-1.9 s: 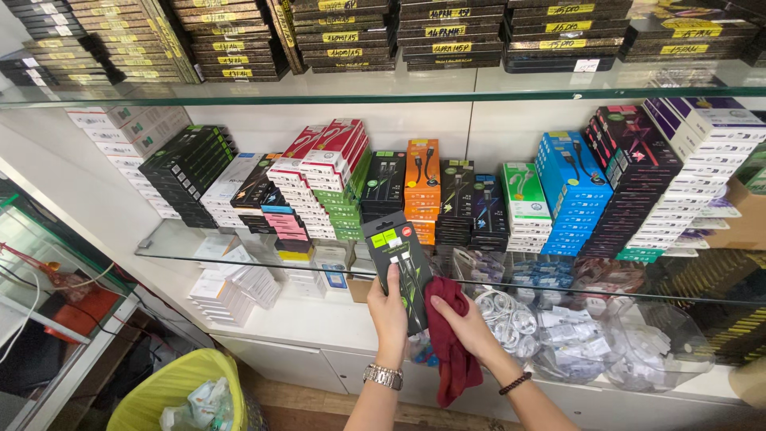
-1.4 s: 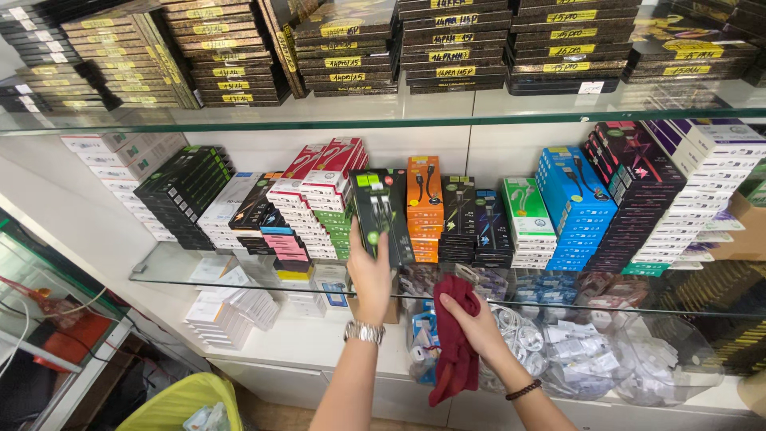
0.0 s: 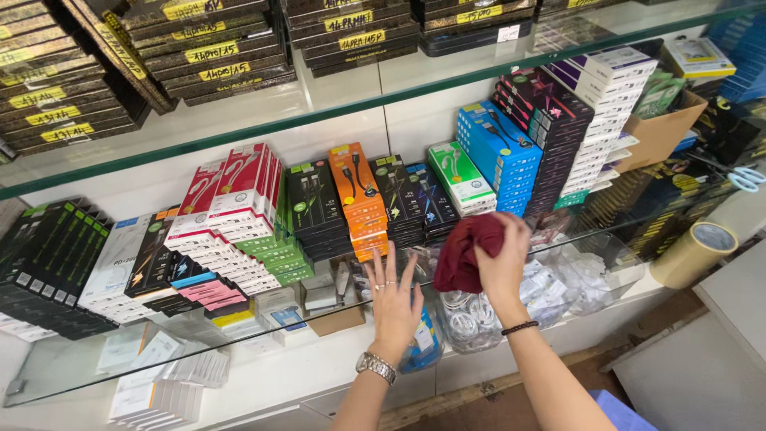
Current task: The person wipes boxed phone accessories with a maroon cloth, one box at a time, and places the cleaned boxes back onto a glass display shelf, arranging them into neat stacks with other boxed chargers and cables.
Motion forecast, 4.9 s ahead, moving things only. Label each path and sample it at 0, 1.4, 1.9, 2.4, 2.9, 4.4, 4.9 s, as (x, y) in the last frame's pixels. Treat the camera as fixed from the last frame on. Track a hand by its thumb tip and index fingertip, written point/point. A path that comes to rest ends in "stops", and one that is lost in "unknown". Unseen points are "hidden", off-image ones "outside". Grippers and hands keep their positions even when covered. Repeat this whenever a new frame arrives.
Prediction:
maroon cloth: (467, 251) (501, 242) stops
stack of green cable boxes: (280, 249) (269, 252) (269, 255) (271, 267) (276, 299) outside (585, 418)
bunch of red and white cable boxes: (243, 187) (243, 187) (243, 187) (243, 187) (244, 222) (474, 363) (587, 347)
left hand: (416, 285)/(415, 254) (297, 284)/(288, 272) (298, 280)/(288, 273) (295, 291)/(291, 290) (245, 284)/(284, 279) (453, 391)/(445, 359) (547, 374)/(531, 355)
right hand: (474, 245)/(495, 214) (319, 274)/(321, 254) (324, 279)/(327, 255) (337, 292)/(335, 273) (332, 265)/(330, 271) (495, 366)/(473, 365) (583, 373)/(555, 369)

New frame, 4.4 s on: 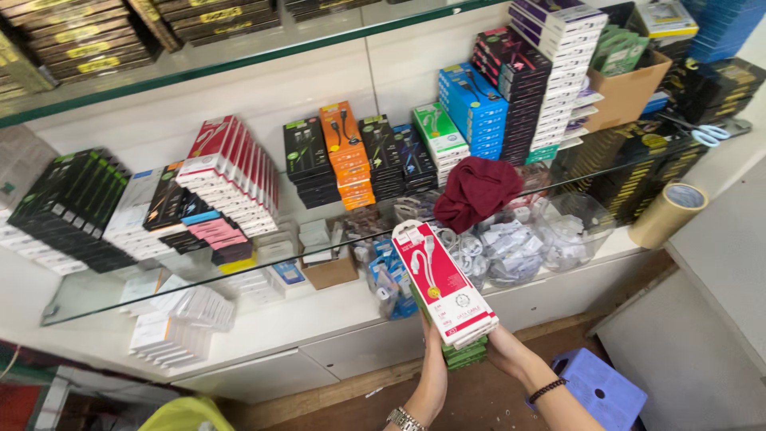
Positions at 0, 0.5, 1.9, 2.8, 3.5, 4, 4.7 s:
stack of green cable boxes: (461, 347) (531, 347) (533, 308) (516, 272) (521, 252) (516, 247) (515, 250)
bunch of red and white cable boxes: (440, 280) (538, 277) (541, 247) (546, 240) (594, 206) (563, 198) (558, 229)
red and white cable box: hidden hidden hidden (507, 195) (515, 195) (521, 180) (521, 180)
left hand: (431, 323)/(427, 301) (517, 310)/(508, 301) (496, 268)/(503, 267) (508, 222)/(489, 231) (512, 223)/(497, 224) (502, 217)/(494, 225) (500, 221)/(491, 224)
right hand: (474, 310)/(456, 311) (553, 314)/(530, 314) (546, 269)/(526, 274) (575, 211)/(548, 221) (590, 211)/(582, 211) (564, 201)/(556, 201) (538, 185)/(537, 173)

